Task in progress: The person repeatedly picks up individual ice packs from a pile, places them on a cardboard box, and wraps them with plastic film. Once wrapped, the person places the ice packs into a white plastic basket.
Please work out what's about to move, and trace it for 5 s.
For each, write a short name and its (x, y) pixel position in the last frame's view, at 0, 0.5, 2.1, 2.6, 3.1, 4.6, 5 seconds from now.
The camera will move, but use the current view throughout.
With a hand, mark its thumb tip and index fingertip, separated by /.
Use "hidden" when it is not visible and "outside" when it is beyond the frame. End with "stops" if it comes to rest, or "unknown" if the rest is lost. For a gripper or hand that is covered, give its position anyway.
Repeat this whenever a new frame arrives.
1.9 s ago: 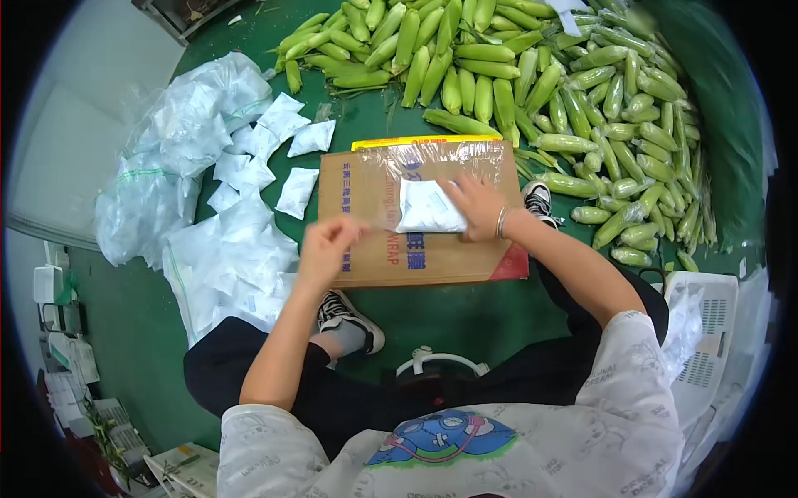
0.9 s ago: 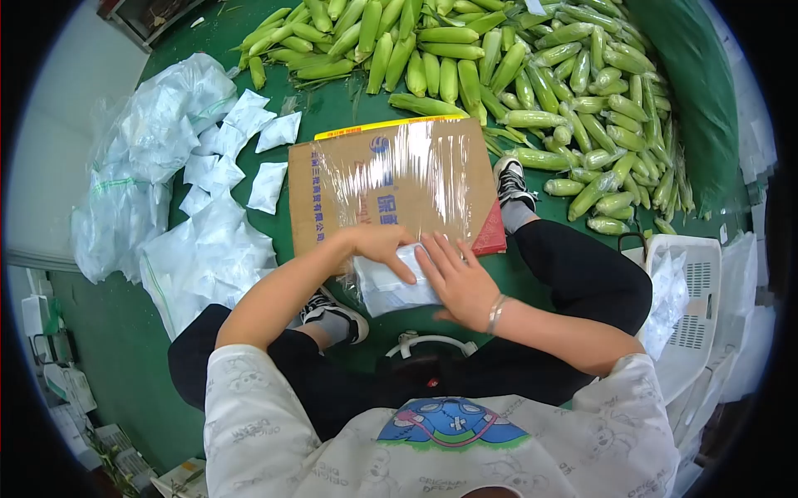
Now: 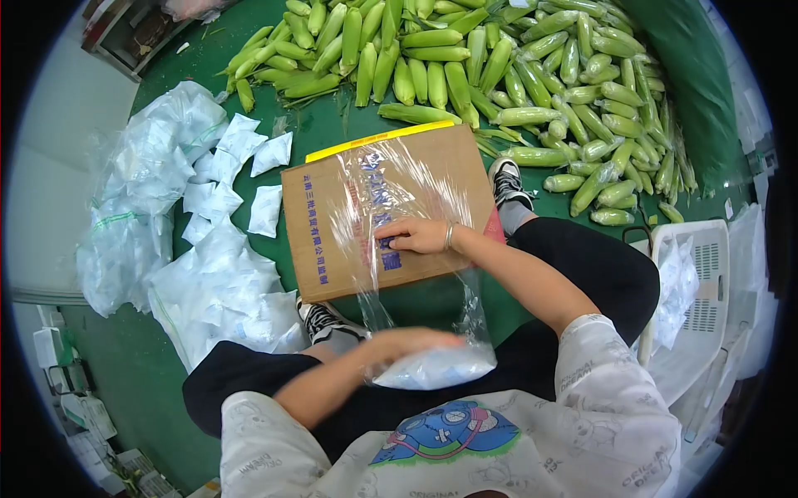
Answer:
white ice pack: (436, 366) (455, 332) hidden hidden hidden hidden hidden
white ice pack: (264, 210) (264, 210) (264, 210) (260, 207) (384, 155) (415, 223) (405, 292)
left hand: (459, 343)/(455, 357) (410, 335)/(441, 334) (318, 179)/(298, 169) (266, 214)/(256, 216) (366, 181)/(348, 138) (391, 242)/(396, 210) (400, 306)/(403, 272)
right hand: (391, 248)/(374, 238) (492, 268)/(478, 285) (720, 289)/(710, 282) (449, 263)/(450, 232) (479, 250)/(470, 241) (467, 219)/(463, 208) (426, 301)/(411, 263)

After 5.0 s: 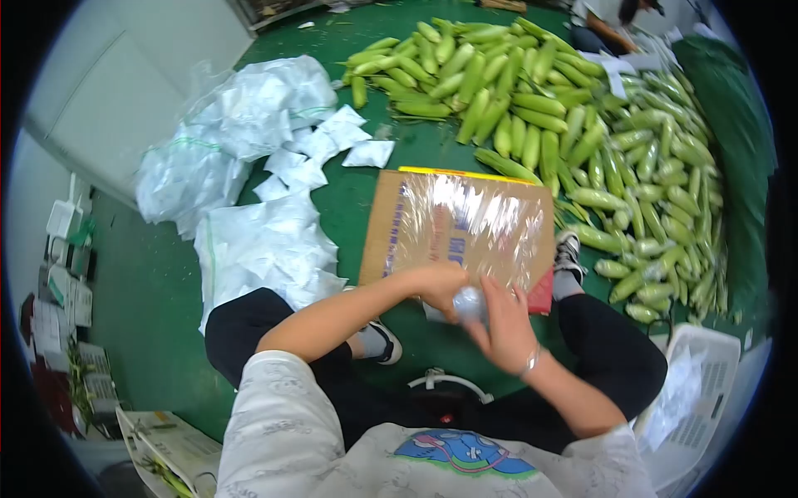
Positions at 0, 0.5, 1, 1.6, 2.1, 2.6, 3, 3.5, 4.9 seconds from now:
white ice pack: (466, 304) (501, 268) (443, 365) (514, 392) (525, 417) hidden hidden hidden hidden
white ice pack: (369, 153) (369, 153) (369, 153) (369, 153) (369, 153) (369, 153) (373, 153) (344, 176) (471, 260)
left hand: (452, 318)/(464, 291) (488, 295)/(483, 262) (458, 354)/(459, 368) (463, 363)/(461, 345) (540, 402)/(542, 398) (639, 379)/(663, 349) (373, 141)/(355, 160) (349, 168)/(349, 171) (456, 258)/(478, 244)
right hand: (480, 317)/(482, 280) (492, 285)/(468, 271) (447, 278)/(436, 259) (538, 350)/(534, 348) (553, 392)/(553, 397) unknown

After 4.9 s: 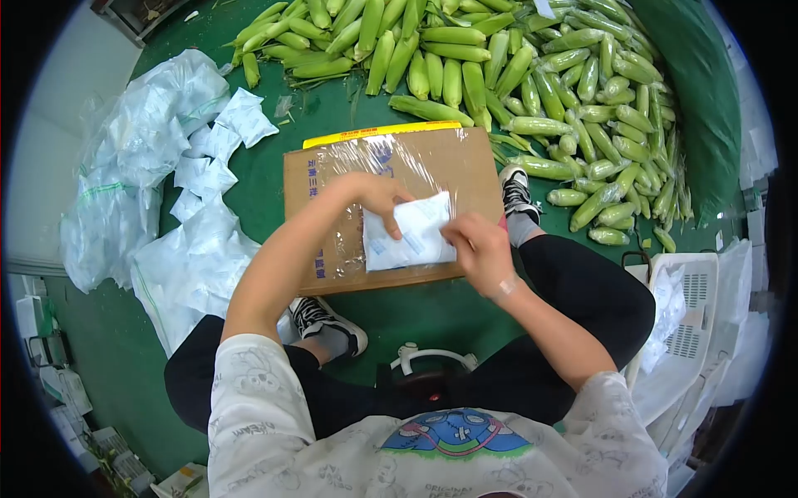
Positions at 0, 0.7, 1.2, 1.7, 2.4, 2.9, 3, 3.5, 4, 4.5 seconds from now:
white ice pack: (409, 233) (389, 219) (407, 222) (432, 246) (430, 237) (431, 369) (432, 414) (437, 315) (460, 364) hidden
left hand: (391, 239)/(413, 212) (355, 272)/(342, 279) (405, 235)/(412, 208) (411, 268)/(425, 232) (429, 260)/(405, 227) (462, 371)/(446, 386) (465, 409)/(455, 415) (425, 315)/(405, 289) (494, 345)/(488, 361) (576, 170)/(580, 121)
right hand: (455, 241)/(449, 236) (427, 252)/(404, 191) (430, 252)/(409, 211) (431, 214)/(427, 205) (419, 238)/(395, 229) (398, 248)/(375, 218) (399, 253)/(382, 221) (470, 273)/(480, 264) (492, 361)/(502, 354) (707, 323)/(705, 312)

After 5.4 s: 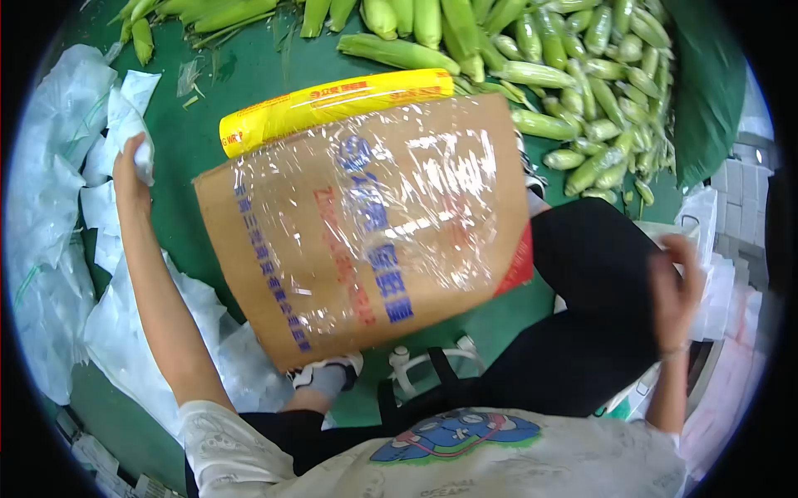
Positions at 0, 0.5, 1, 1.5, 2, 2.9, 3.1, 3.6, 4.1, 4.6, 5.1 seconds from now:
white ice pack: (132, 143) (442, 212) (427, 272) (407, 296) (444, 306) (438, 323) (414, 317) (506, 440) (509, 455) (522, 433) (559, 453)
left hand: (140, 134)/(143, 134) (402, 273)/(407, 173) (403, 326)/(354, 275) (367, 405)/(366, 408) (436, 325)/(443, 287) (448, 333)/(407, 313) (423, 296)/(406, 267) (521, 416)/(518, 406) (533, 427)/(526, 414) (522, 431)/(520, 419) (546, 465)/(551, 442)
right hand: (660, 260)/(658, 246) (521, 312)/(522, 317) (452, 311)/(431, 269) (461, 312)/(414, 265) (475, 330)/(414, 264) (419, 324)/(389, 298) (383, 290)/(368, 281) (538, 449)/(491, 455) (506, 486)/(508, 468) (512, 455)/(507, 439) (560, 468)/(570, 451)

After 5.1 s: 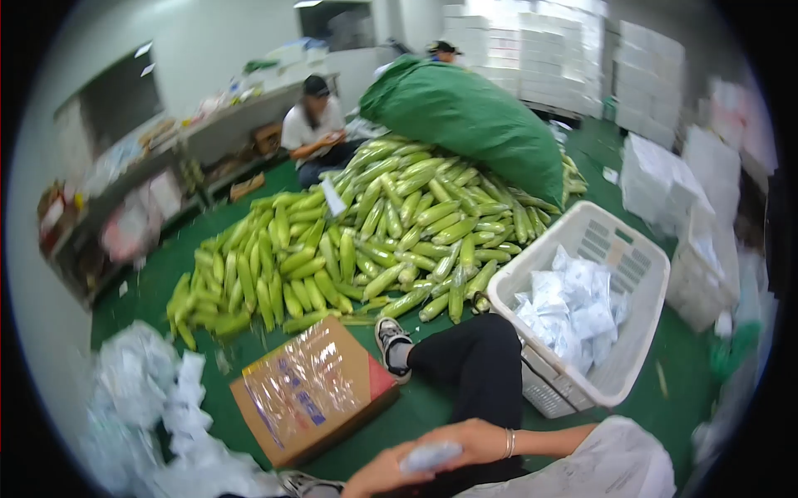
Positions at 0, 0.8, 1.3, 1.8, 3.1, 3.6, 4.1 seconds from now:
white ice pack: hidden (173, 436) (189, 448) (164, 438) (286, 395) (288, 374) (306, 401)
left hand: (433, 473)/(432, 454) (195, 430)/(181, 430) (188, 438)/(172, 445) (164, 428)/(159, 453) (277, 399)/(283, 407) (284, 394)/(281, 369) (316, 419)/(307, 392)
right hand: (440, 467)/(421, 443) (309, 360)/(304, 353) (196, 383)/(183, 377) (198, 377)/(188, 373) (327, 407)/(289, 381) (308, 394)/(296, 366) (310, 390)/(312, 388)

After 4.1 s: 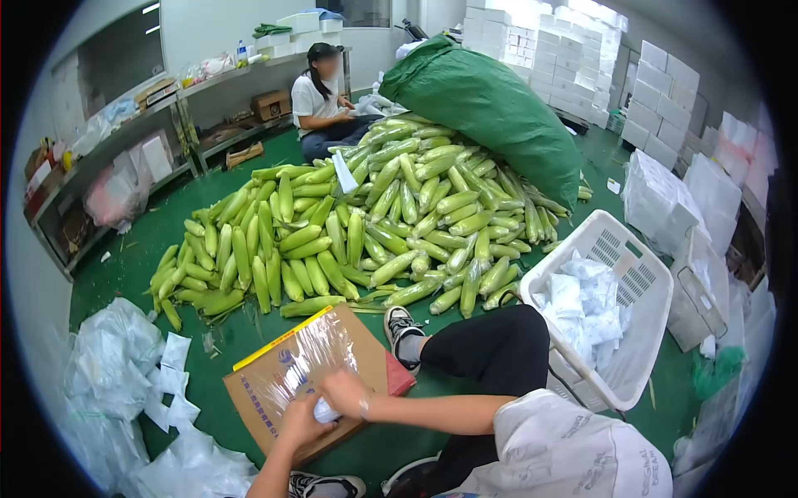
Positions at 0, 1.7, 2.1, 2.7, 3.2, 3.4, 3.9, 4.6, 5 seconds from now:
white ice pack: (327, 408) (371, 440) (346, 469) hidden hidden hidden hidden hidden hidden
white ice pack: (182, 412) (182, 412) (182, 412) (182, 412) (182, 404) (155, 386) (321, 376) (304, 388) (310, 379)
left hand: (335, 425)/(323, 395) (343, 449)/(350, 441) (365, 413)/(380, 416) (219, 361)/(208, 354) (189, 415)/(165, 396) (171, 387)/(149, 383) (322, 391)/(308, 349) (297, 431)/(297, 440) (323, 397)/(305, 370)
right hand: (328, 394)/(331, 391) (371, 388)/(368, 404) (362, 476)/(338, 459) (598, 233)/(607, 231) (443, 245)/(447, 246) (356, 366)/(346, 350) (351, 378)/(347, 377) (338, 394)/(302, 366) (336, 390)/(305, 373)

